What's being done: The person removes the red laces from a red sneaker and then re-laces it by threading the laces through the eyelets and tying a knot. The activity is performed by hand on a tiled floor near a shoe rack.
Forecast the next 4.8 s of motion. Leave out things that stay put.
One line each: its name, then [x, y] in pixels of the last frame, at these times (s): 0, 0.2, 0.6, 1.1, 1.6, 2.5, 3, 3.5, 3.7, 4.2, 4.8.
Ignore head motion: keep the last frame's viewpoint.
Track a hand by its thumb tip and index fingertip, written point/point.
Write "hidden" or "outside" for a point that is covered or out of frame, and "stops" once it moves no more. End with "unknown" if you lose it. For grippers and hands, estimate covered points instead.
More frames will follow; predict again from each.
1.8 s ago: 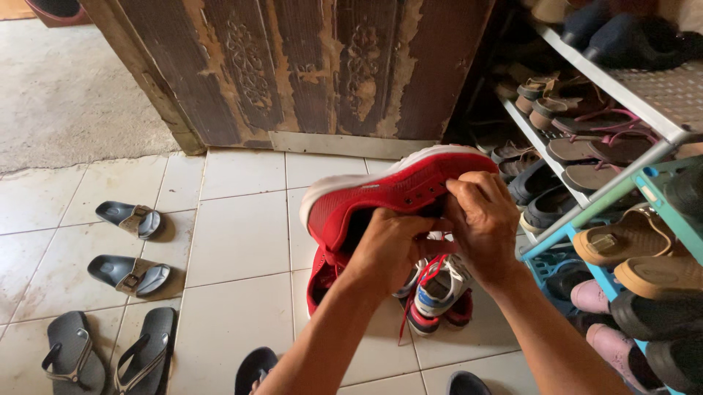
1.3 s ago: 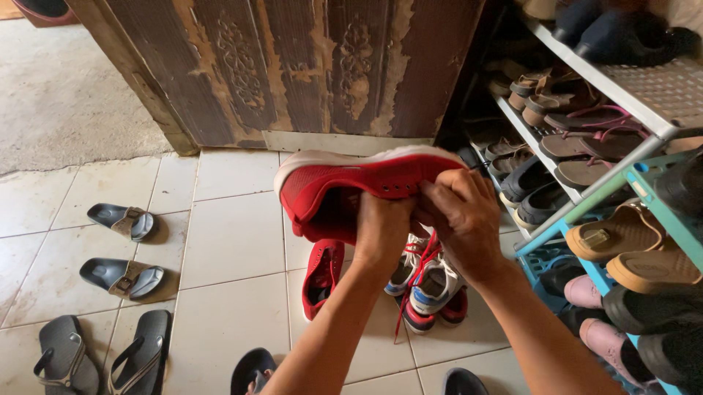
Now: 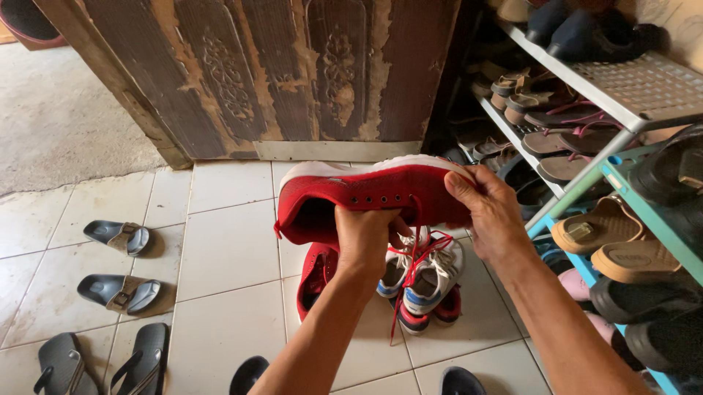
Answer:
red sneaker with white sole: [373, 197] [374, 196] [421, 176] [451, 178] [448, 176] [390, 191] [385, 185] [380, 183] [382, 185] [377, 180] [257, 181]
red shoelace: [417, 228] [419, 229] [459, 212] [375, 184] [388, 192] [427, 219] [418, 222] [402, 220] [406, 224] [410, 217] [419, 187]
left hand: [399, 202]/[401, 199] [390, 200]/[393, 196] [329, 195]/[333, 185] [240, 201]/[241, 190] [232, 204]/[220, 190] [377, 182]/[407, 191] [357, 174]/[390, 178] [354, 171]/[389, 168] [359, 172]/[392, 169] [353, 170]/[391, 168] [248, 159]/[275, 150]
right hand: [453, 178]/[447, 176] [455, 169]/[450, 172] [504, 160]/[498, 169] [523, 166]/[523, 174] [519, 164]/[519, 171] [480, 166]/[477, 164] [445, 187]/[436, 188] [424, 200]/[421, 199] [416, 200]/[420, 201] [417, 197]/[408, 183] [479, 204]/[473, 207]

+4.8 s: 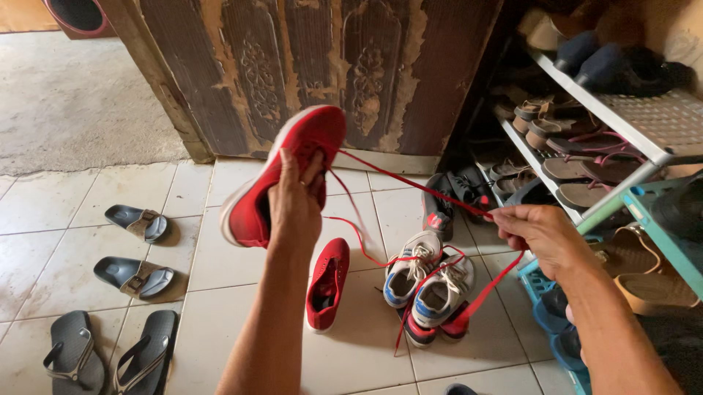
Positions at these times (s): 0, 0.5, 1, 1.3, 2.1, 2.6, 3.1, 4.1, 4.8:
red sneaker with white sole: [288, 176] [203, 187] [378, 194] [401, 205] [394, 200] [394, 197] [390, 194] [392, 190] [381, 195]
red shoelace: [439, 195] [420, 202] [478, 209] [456, 200] [443, 195] [443, 191] [432, 219] [431, 222] [424, 228]
left hand: [283, 153]/[306, 148] [205, 154]/[222, 149] [365, 170]/[390, 175] [387, 185]/[415, 192] [380, 181]/[410, 187] [371, 175]/[407, 182] [369, 174]/[404, 180] [368, 164]/[406, 178] [372, 174]/[402, 191]
right hand: [498, 216]/[491, 219] [541, 222]/[538, 219] [498, 207]/[487, 171] [471, 203]/[470, 199] [454, 209]/[447, 194] [460, 189]/[454, 195] [444, 201]/[441, 192] [441, 202]/[458, 188] [431, 208]/[452, 203]

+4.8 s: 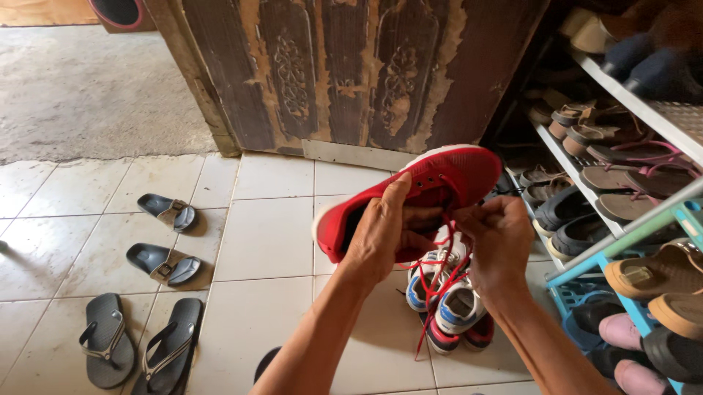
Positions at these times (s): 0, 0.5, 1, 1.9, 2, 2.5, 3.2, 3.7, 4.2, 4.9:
red sneaker with white sole: [406, 197] [415, 200] [453, 197] [438, 196] [433, 193] [435, 197] [437, 200] [431, 196] [423, 214] [420, 217]
red shoelace: [450, 233] [456, 236] [487, 234] [476, 235] [474, 232] [485, 234] [487, 237] [479, 240] [472, 219] [463, 206]
left hand: [400, 176]/[428, 193] [401, 181]/[432, 193] [425, 184]/[463, 187] [423, 187]/[454, 184] [421, 186]/[454, 185] [427, 187]/[466, 195] [432, 189]/[473, 201] [435, 190]/[471, 194] [449, 204]/[479, 233] [436, 205]/[473, 212]
right hand: [459, 212]/[481, 208] [465, 210]/[491, 203] [500, 206]/[529, 196] [488, 203]/[505, 192] [488, 207]/[501, 190] [487, 204]/[509, 187] [492, 203]/[509, 190] [490, 213]/[515, 194] [473, 213]/[473, 205] [465, 213]/[465, 203]

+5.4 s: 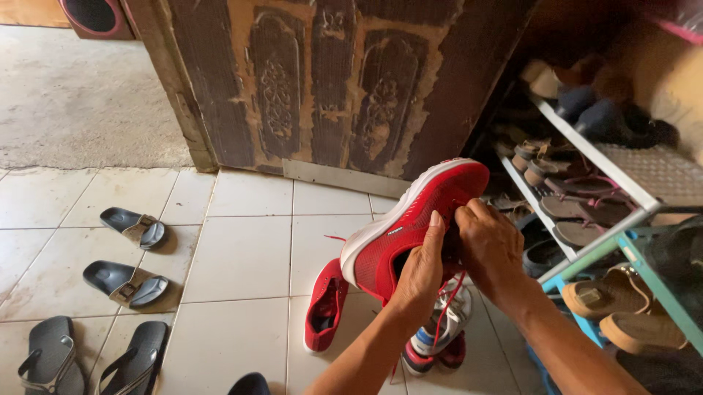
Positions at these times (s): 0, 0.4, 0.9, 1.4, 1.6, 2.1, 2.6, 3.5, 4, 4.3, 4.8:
red sneaker with white sole: [415, 227] [396, 231] [366, 233] [359, 233] [359, 233] [365, 230] [370, 224] [358, 203] [331, 206] [329, 209] [340, 203]
red shoelace: [457, 225] [439, 213] [416, 213] [410, 210] [412, 206] [412, 207] [416, 203] [399, 223] [499, 285] [520, 272] [534, 253]
left hand: [429, 220]/[467, 235] [405, 217]/[448, 246] [384, 218]/[420, 257] [376, 217]/[412, 256] [374, 217]/[411, 254] [376, 215]/[418, 239] [375, 213]/[421, 216] [347, 201]/[390, 195] [322, 198]/[361, 188] [317, 197]/[353, 187] [321, 195]/[353, 183]
right hand: [455, 236]/[464, 232] [451, 223]/[442, 215] [420, 207]/[423, 208] [414, 219]/[412, 203] [420, 211]/[423, 210] [418, 212]/[414, 207] [423, 205]/[423, 205] [444, 218]/[436, 225] [621, 318]/[605, 327] [470, 354]/[466, 361] [481, 363]/[477, 364]

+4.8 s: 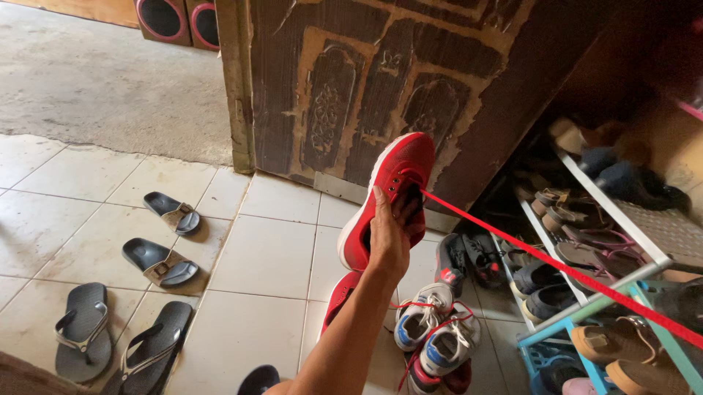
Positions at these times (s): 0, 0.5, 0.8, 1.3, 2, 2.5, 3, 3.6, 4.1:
red sneaker with white sole: [387, 202] [436, 186] [439, 189] [448, 200] [444, 217] [427, 274] [429, 273] [416, 237] [406, 243]
red shoelace: [555, 263] [439, 250] [468, 255] [471, 220] [467, 223] [438, 271] [437, 268] [432, 236] [423, 244]
red shoelace: [415, 305] [415, 305] [415, 305] [415, 305] [415, 305] [415, 305] [415, 305] [415, 305] [427, 286]
white sneaker with blue stripes: [420, 317] [420, 317] [420, 317] [420, 317] [420, 317] [420, 317] [420, 317] [420, 317] [434, 254]
white sneaker with blue stripes: [450, 341] [450, 341] [450, 341] [450, 341] [450, 341] [450, 341] [450, 341] [454, 276] [455, 286]
left hand: [376, 191]/[397, 188] [392, 187]/[430, 177] [407, 186]/[456, 187] [456, 218]/[456, 202] [449, 232]/[450, 217] [433, 273]/[431, 264] [434, 272]/[435, 270] [425, 242]/[428, 240] [412, 246]/[413, 243]
right hand: [499, 353]/[495, 355] [570, 302]/[558, 294] [495, 206]/[496, 198] [478, 210]/[482, 206] [454, 227]/[472, 222] [437, 285]/[446, 283] [437, 278]/[439, 270] [433, 307]/[446, 299] [442, 307]/[448, 291]

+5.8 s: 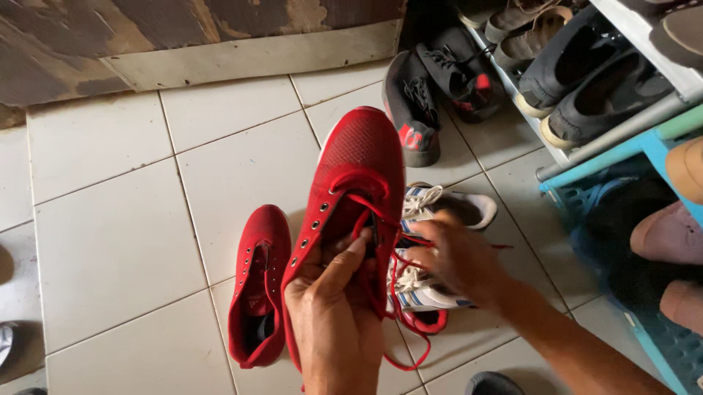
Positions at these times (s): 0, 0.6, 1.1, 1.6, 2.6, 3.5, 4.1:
red sneaker with white sole: [345, 230] [299, 234] [278, 226] [327, 234] [383, 241] [432, 256] [436, 254]
red shoelace: [387, 236] [345, 241] [324, 221] [369, 228] [412, 225] [455, 260] [443, 260]
red shoelace: [423, 244] [427, 245] [375, 248] [454, 247] [299, 322] stops
left hand: [351, 245]/[345, 225] [313, 238]/[313, 223] [297, 233]/[292, 214] [341, 233]/[343, 216] [394, 242]/[394, 227] [433, 274]/[435, 268] [424, 270]/[432, 238]
right hand: [416, 252]/[421, 222] [378, 247]/[378, 240] [318, 327]/[331, 312] [392, 258]/[388, 245] [496, 230]/[482, 235] [462, 209]/[457, 182] [457, 208]/[456, 182]

